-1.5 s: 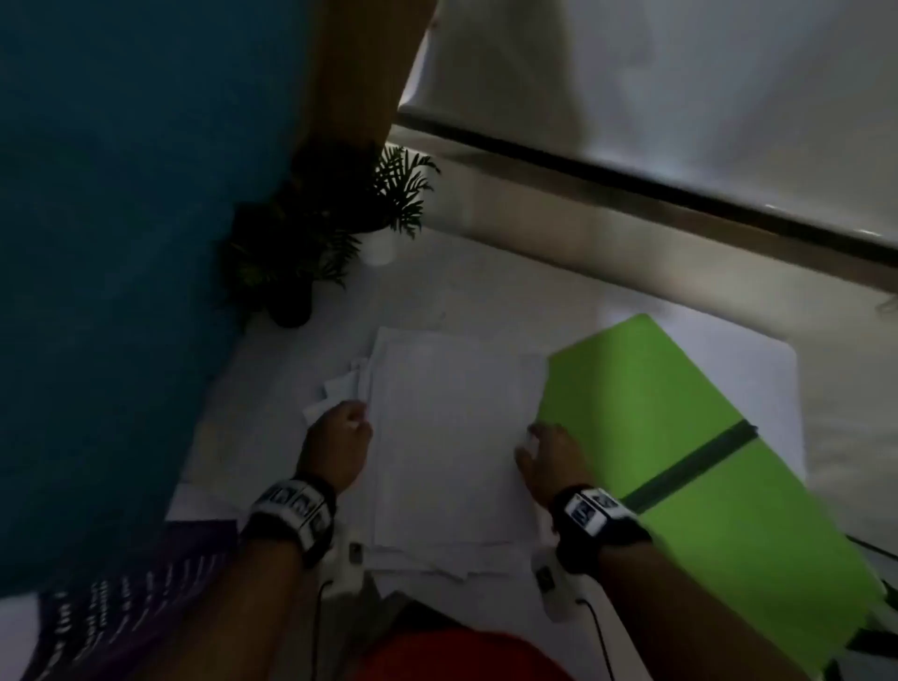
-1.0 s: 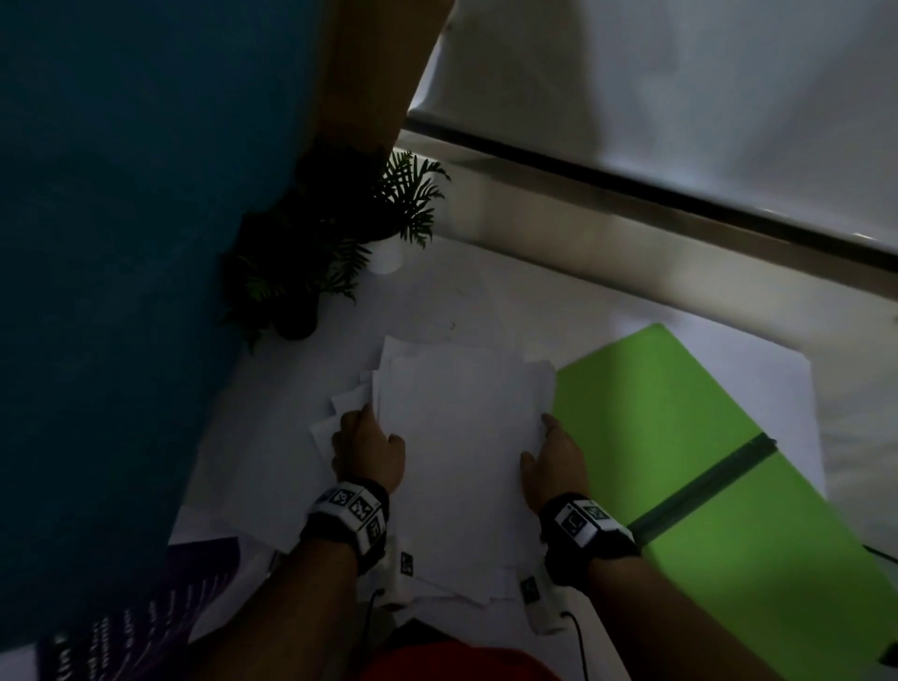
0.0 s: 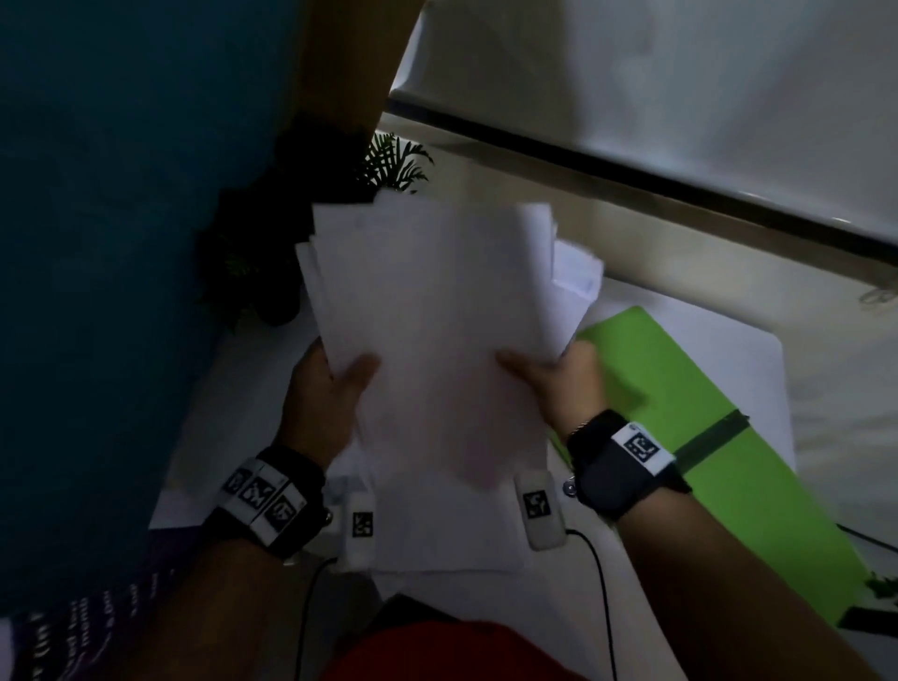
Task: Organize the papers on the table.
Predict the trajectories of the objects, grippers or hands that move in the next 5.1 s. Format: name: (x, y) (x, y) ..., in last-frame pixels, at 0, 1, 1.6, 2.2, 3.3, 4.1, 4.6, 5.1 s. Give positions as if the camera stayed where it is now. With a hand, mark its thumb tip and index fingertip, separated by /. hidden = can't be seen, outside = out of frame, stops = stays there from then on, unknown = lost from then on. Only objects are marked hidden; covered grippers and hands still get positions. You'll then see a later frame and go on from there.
stack of white papers: (442, 344) (463, 371) (463, 368) (465, 362) (336, 372) (300, 374) (412, 436) (416, 445)
left hand: (371, 357)/(361, 329) (402, 369)/(397, 352) (400, 356)/(393, 342) (408, 360)/(395, 338) (301, 395)/(281, 373) (262, 405)/(244, 386) (367, 432)/(361, 427) (380, 429)/(363, 419)
right hand: (502, 360)/(511, 341) (572, 311)/(566, 298) (500, 374)/(523, 355) (508, 363)/(528, 341) (468, 446)/(520, 428) (489, 424)/(513, 410) (600, 319)/(626, 291) (481, 430)/(481, 402)

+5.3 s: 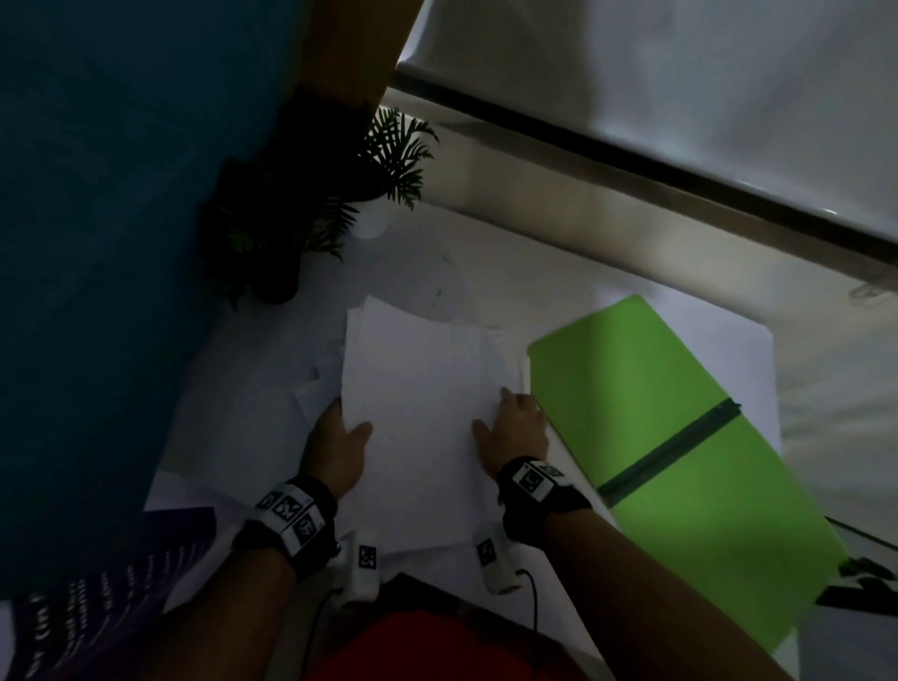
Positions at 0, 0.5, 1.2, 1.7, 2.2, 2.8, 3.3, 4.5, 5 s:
stack of white papers: (418, 428) (315, 408) (324, 400) (317, 400) (379, 415) (454, 424) (441, 405) (480, 354) (463, 350)
left hand: (368, 418)/(348, 389) (266, 419)/(253, 393) (275, 410)/(265, 387) (270, 408)/(258, 381) (333, 408)/(325, 384) (381, 381)/(358, 386) (385, 391)/(359, 358) (388, 280)/(380, 261) (404, 317)/(381, 294)
right hand: (478, 421)/(505, 393) (454, 430)/(511, 401) (456, 424)/(523, 391) (472, 412)/(497, 393) (631, 299)/(662, 278) (526, 404)/(556, 374) (472, 407)/(522, 368) (609, 321)/(596, 286) (516, 340)/(539, 323)

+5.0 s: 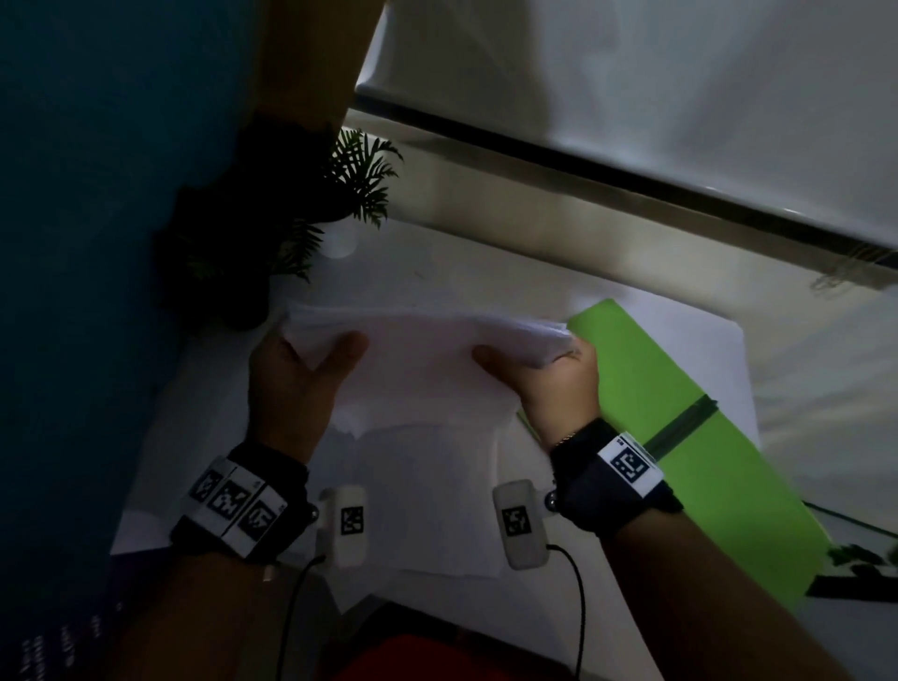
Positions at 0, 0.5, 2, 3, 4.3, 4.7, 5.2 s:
stack of white papers: (428, 365) (432, 357) (245, 356) (504, 314) (510, 383) (555, 377) (590, 382)
left hand: (364, 336)/(341, 314) (388, 365)/(363, 334) (212, 411)/(185, 390) (367, 444)/(365, 441) (363, 445)/(262, 438) (343, 434)/(279, 411) (294, 414)/(274, 405)
right hand: (481, 352)/(502, 333) (480, 341)/(494, 323) (421, 448)/(478, 405) (514, 328)/(542, 288) (556, 380)/(565, 363) (599, 374)/(607, 354) (638, 377)/(646, 357)

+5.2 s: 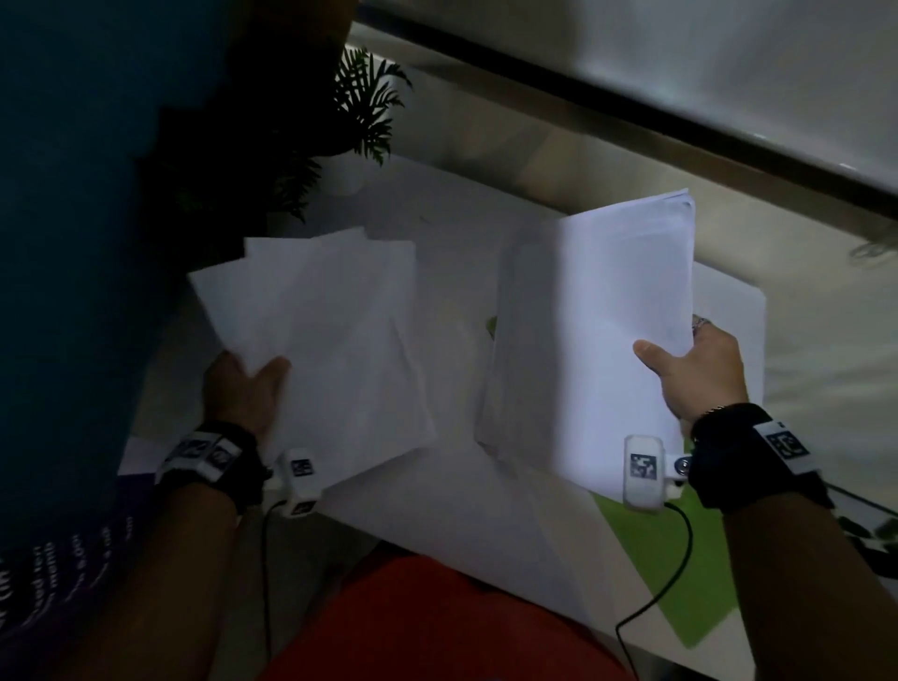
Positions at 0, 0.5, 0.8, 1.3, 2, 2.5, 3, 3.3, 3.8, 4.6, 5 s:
stack of white papers: (589, 344) (449, 395) (464, 402) (461, 378) (463, 318) (459, 317) (463, 311) (457, 316) (458, 319) (458, 322) (473, 294)
left hand: (287, 357)/(268, 347) (397, 370)/(368, 353) (401, 351)/(387, 346) (412, 348)/(357, 315) (409, 306)/(365, 247) (375, 246)/(346, 222) (416, 274)/(381, 234) (417, 300)/(385, 257) (384, 254)/(387, 249) (412, 332)/(388, 308) (433, 287)/(427, 264)
right hand: (640, 342)/(652, 322) (523, 385)/(527, 388) (525, 368)/(525, 378) (509, 377)/(521, 357) (558, 278)/(591, 267) (563, 271)/(576, 268) (515, 306)/(539, 287) (506, 315)/(541, 277) (558, 280)/(550, 276) (488, 348)/(511, 315) (535, 323)/(546, 307)

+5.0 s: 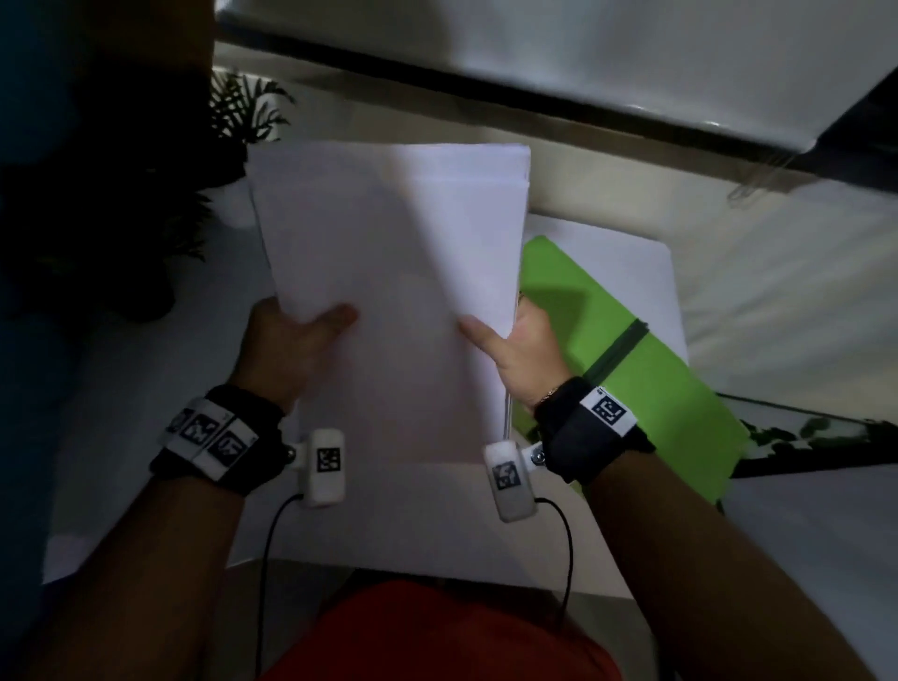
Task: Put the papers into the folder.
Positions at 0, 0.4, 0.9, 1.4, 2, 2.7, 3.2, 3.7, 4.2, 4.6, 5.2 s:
stack of white papers: (396, 302) (622, 295) (754, 280) (634, 333) (549, 402) (542, 405) (542, 410) (527, 403) stops
green folder with dark spine: (606, 365) (606, 365) (611, 374) (482, 371) (460, 372) (460, 372) (460, 372) (460, 372) (449, 387) (453, 387) (544, 376)
left hand: (351, 304)/(340, 281) (492, 319)/(488, 324) (572, 384)/(570, 385) (458, 398)/(456, 404) (480, 382)/(474, 371) (465, 397)/(460, 351) (466, 400)/(459, 356) (399, 345)/(379, 332) (355, 383)/(289, 323) (335, 346)/(299, 304) (605, 468)/(588, 405)
right hand: (460, 318)/(468, 300) (678, 295)/(689, 272) (804, 306)/(792, 269) (680, 331)/(685, 317) (577, 400)/(579, 394) (593, 415)/(612, 393) (593, 424)/(606, 400) (589, 422)/(613, 400) (591, 421)/(611, 391) (591, 421)/(612, 389) (622, 385)/(596, 413)

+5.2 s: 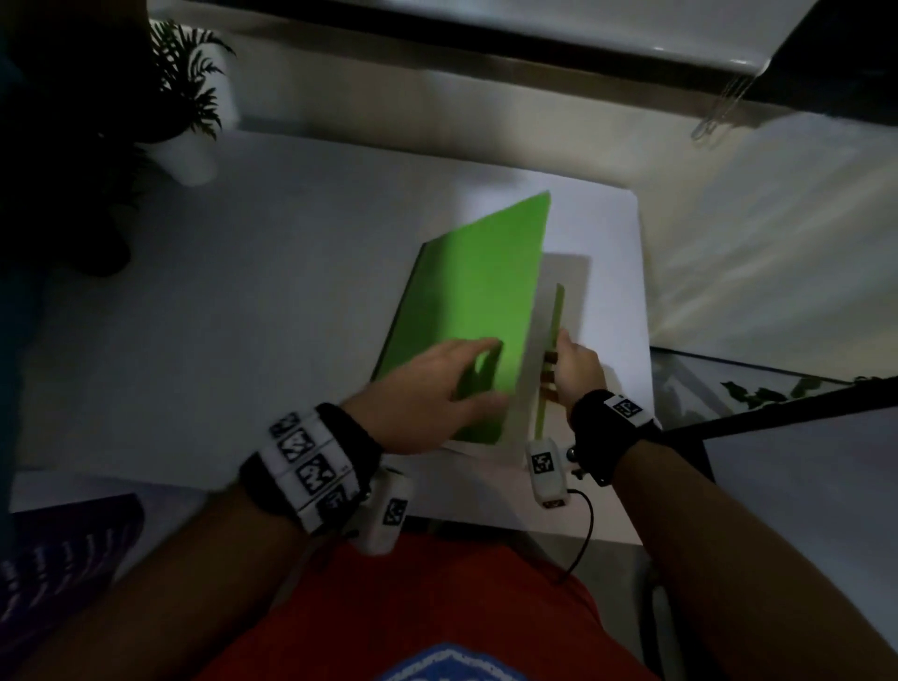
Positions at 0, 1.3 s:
green folder with dark spine: (470, 316) (558, 280)
left hand: (498, 392)/(495, 336) (499, 292)/(494, 275)
right hand: (559, 328)/(536, 358) (594, 325)/(634, 313)

